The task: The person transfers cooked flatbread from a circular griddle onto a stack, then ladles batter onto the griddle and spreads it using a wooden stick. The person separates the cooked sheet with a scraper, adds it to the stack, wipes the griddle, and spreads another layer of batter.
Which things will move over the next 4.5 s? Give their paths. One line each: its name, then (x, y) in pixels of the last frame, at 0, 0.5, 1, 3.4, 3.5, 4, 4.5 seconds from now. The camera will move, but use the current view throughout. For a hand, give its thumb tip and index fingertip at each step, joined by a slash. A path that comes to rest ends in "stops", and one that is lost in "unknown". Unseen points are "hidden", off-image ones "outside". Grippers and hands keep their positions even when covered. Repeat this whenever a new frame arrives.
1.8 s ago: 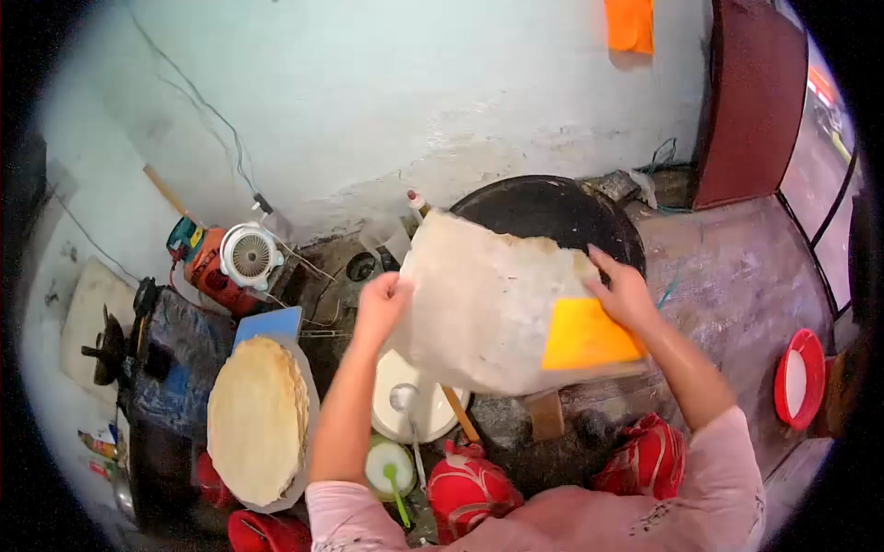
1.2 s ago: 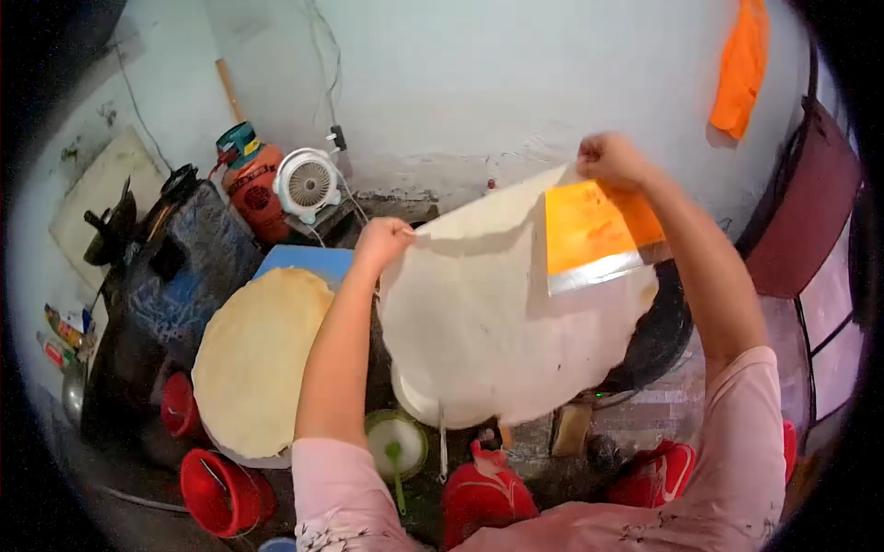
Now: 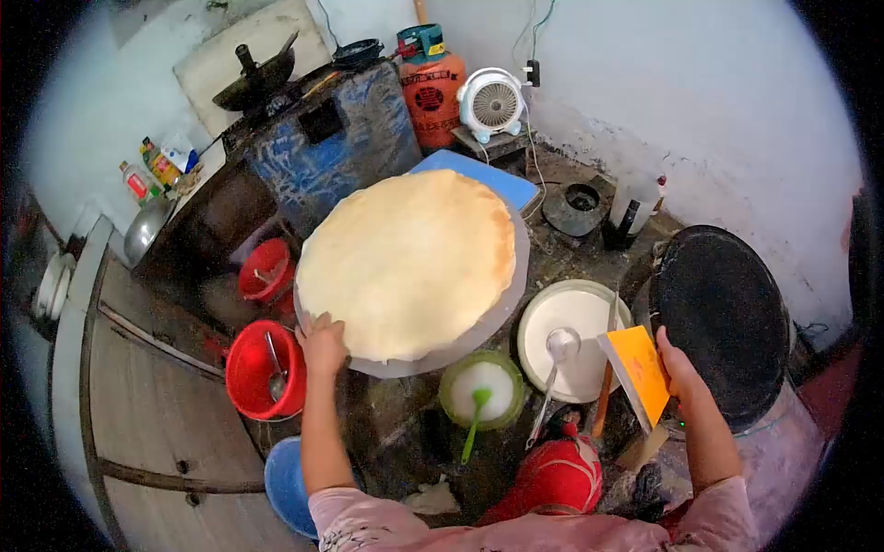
orange scraper with metal blade: (634, 374) (478, 257) (443, 270) stops
tan rectangular wiping pad: (641, 450) (641, 450) (641, 450) hidden (695, 243) (686, 235) (677, 228)
left hand: (332, 337)/(339, 321) (463, 305)/(467, 301) (444, 304)/(453, 300) unknown
right hand: (655, 331)/(644, 350) (544, 323)/(540, 310) (626, 462)/(630, 465) unknown

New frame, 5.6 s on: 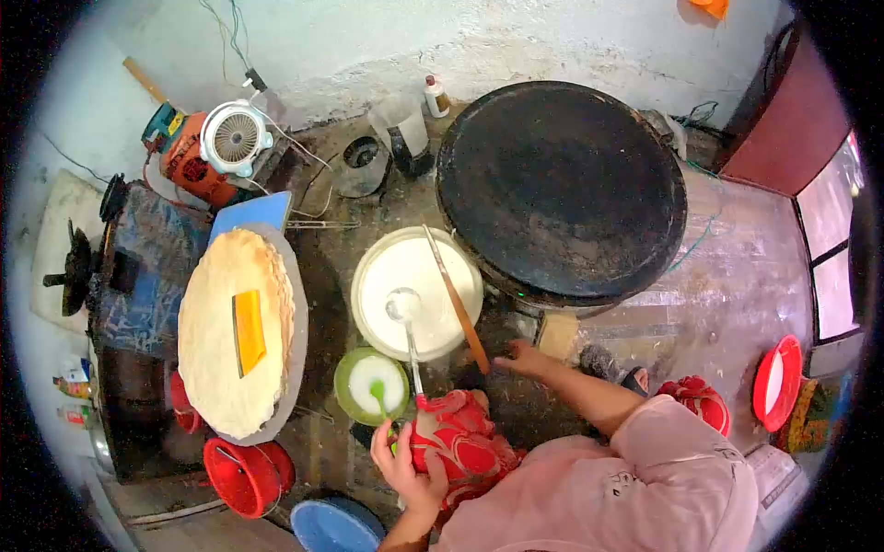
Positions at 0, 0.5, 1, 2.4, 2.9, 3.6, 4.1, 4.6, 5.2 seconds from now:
long wooden spreading stick: (456, 299) (456, 254) (652, 225) (401, 374) (394, 381) (422, 378) (404, 383) (428, 358) (521, 313)
green long-handled brush: (384, 411) (384, 411) (384, 411) (380, 403) (370, 393) (372, 401) (383, 403) hidden hidden
left hand: (428, 449)/(407, 428) (433, 451)/(415, 432) (465, 458)/(445, 434) (394, 433)/(394, 433) (388, 426)/(389, 429) (374, 428)/(379, 435) (397, 438)/(405, 438) (406, 407)/(416, 409) (413, 365)/(419, 372)
right hand: (503, 359)/(515, 345) (525, 334)/(523, 323) (683, 316)/(681, 273) (423, 379)/(419, 368) (423, 379)/(415, 372) (443, 370)/(434, 369) (424, 387)/(422, 381) (480, 366)/(472, 351) (581, 371)/(576, 367)

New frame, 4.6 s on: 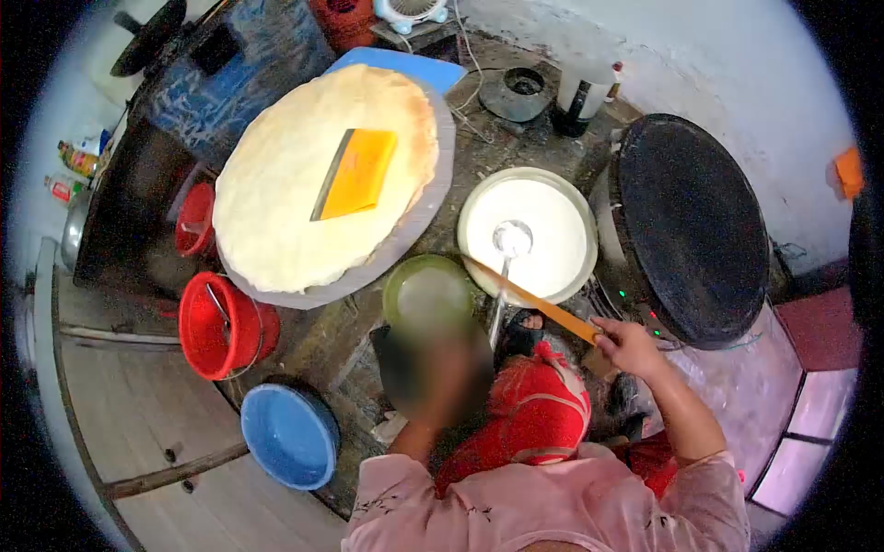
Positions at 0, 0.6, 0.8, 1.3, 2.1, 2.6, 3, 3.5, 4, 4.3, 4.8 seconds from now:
long wooden spreading stick: (541, 306) (659, 312) (653, 305) (669, 306) (675, 300) (668, 299) (671, 293) (690, 286) (695, 320) (696, 318) (711, 297)
metal ladle: (503, 280) (526, 258) (523, 293) (519, 281) (541, 260) (533, 279) (536, 290) (543, 245) (550, 252) (524, 288) (609, 150)
left hand: (463, 341)/(466, 348) (525, 305)/(523, 316) (510, 312)/(502, 313) (512, 306)/(502, 308) (539, 295)/(544, 305) (520, 306)/(511, 306) (534, 302)/(539, 316) (541, 299)/(553, 309) (544, 291)/(556, 300) (520, 311)/(533, 320) (631, 211)/(640, 226)
right hand: (600, 340)/(596, 322) (678, 386)/(672, 381) (676, 388)/(673, 385) (683, 393)/(684, 387) (688, 396)/(689, 388) (683, 392)/(685, 385) (687, 388)/(685, 385) (707, 389)/(707, 378) (710, 396)/(709, 392) (712, 397)/(713, 384) (725, 376)/(730, 356)

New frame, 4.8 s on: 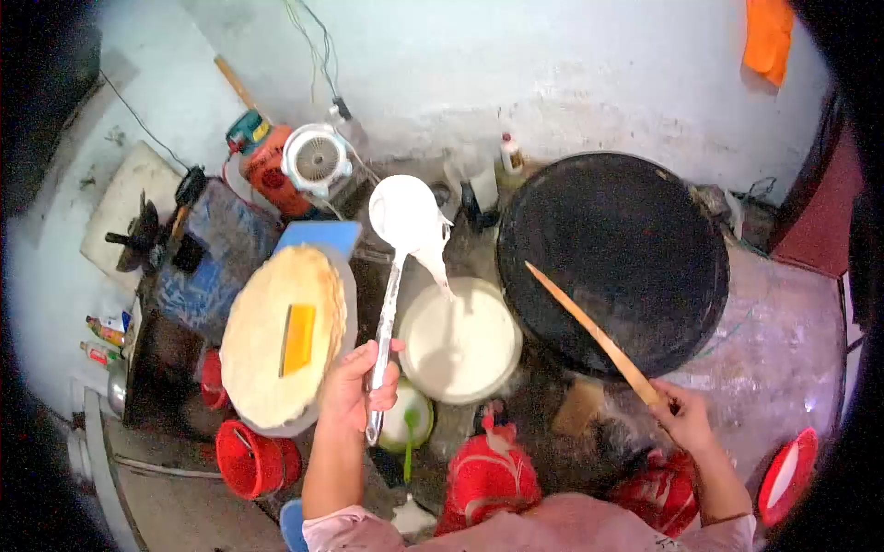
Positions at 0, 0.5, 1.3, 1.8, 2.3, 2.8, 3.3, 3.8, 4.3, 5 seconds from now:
long wooden spreading stick: (602, 339) (627, 301) (588, 284) (589, 302) (579, 267) (579, 259) (582, 266) (597, 236) (609, 224) (640, 210)
metal ladle: (392, 287) (505, 227) (516, 271) (517, 217) (493, 211) (435, 344) (439, 343) (449, 365) stops
left hand: (370, 344)/(398, 346) (492, 259)/(512, 268) (529, 312)/(534, 309) (514, 244)/(528, 243) (490, 282)/(499, 271) (442, 410)/(438, 397) (431, 401)/(436, 392) (439, 398)/(450, 388) stops
right hand: (653, 409)/(655, 385) (662, 359)/(665, 334) (631, 334)/(627, 313) (645, 347)/(632, 322) (611, 300)/(605, 280) (606, 292)/(599, 276) (618, 296)/(610, 271) (619, 268)/(613, 250) (628, 267)/(622, 247) (647, 257)/(650, 233)

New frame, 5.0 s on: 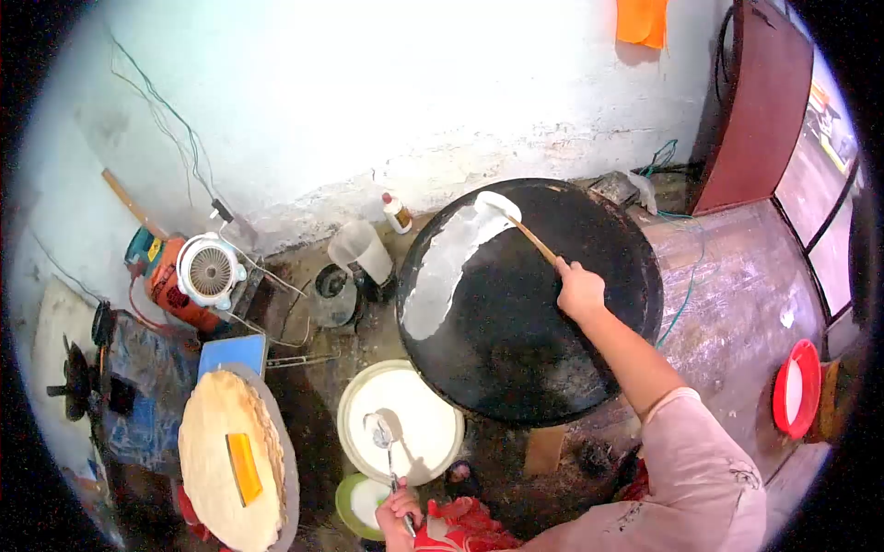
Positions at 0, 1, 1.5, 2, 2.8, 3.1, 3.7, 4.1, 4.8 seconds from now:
long wooden spreading stick: (539, 244) (561, 234) (572, 256) (598, 250) (605, 242) (615, 250) (559, 288) (544, 302) (511, 342)
metal ladle: (389, 464) (384, 464) (380, 461) (355, 470) (383, 468) (383, 479) (378, 486) (379, 487) (376, 498)
left hand: (394, 493)/(400, 482) (388, 494)/(389, 501) (387, 493)/(386, 500) (366, 502)/(364, 506) (386, 506)/(399, 499) (386, 513)/(401, 506) (382, 518)/(399, 506) (386, 521)/(405, 509) (381, 526)/(399, 518)
right hand: (561, 290)/(557, 264) (574, 280)/(575, 254) (589, 314)/(594, 281) (641, 302)/(636, 284) (623, 269)/(616, 264) (630, 291)/(624, 279) (601, 311)/(594, 302) (579, 325)/(572, 316) (555, 365)/(550, 356)

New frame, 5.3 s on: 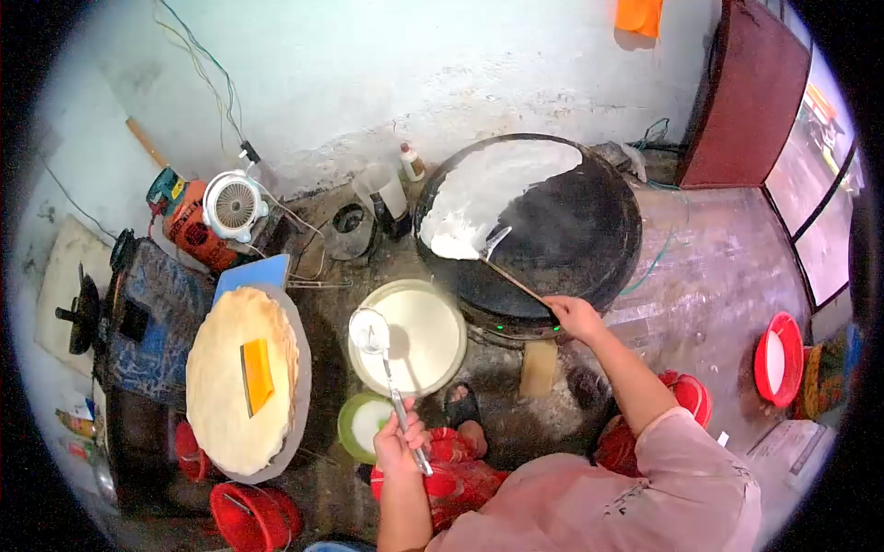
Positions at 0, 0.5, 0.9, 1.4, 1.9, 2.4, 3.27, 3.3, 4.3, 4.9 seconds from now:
long wooden spreading stick: (518, 284) (445, 271) (476, 317) (459, 308) (530, 312) (563, 330) (596, 305) (585, 316) (645, 226) (621, 198)
metal ladle: (389, 381) (381, 383) (377, 383) (382, 383) (390, 387) (401, 382) (422, 368) (424, 366) (445, 332) (450, 320)
left hand: (390, 411)/(407, 400) (385, 419)/(404, 409) (381, 422)/(399, 410) (382, 423)/(403, 413) (389, 422)/(408, 413) (399, 417)/(418, 408) (417, 402)/(437, 391) (419, 401)/(439, 390) (444, 366)/(460, 357) (450, 353)/(462, 342)
right hand: (556, 305)/(550, 298) (479, 330)/(476, 297) (473, 354)/(478, 317) (481, 366)/(482, 329) (531, 366)/(536, 330) (567, 355)/(572, 329) (622, 334)/(621, 311) (626, 338)/(623, 315) (663, 245)/(653, 233) (647, 212)/(636, 201)

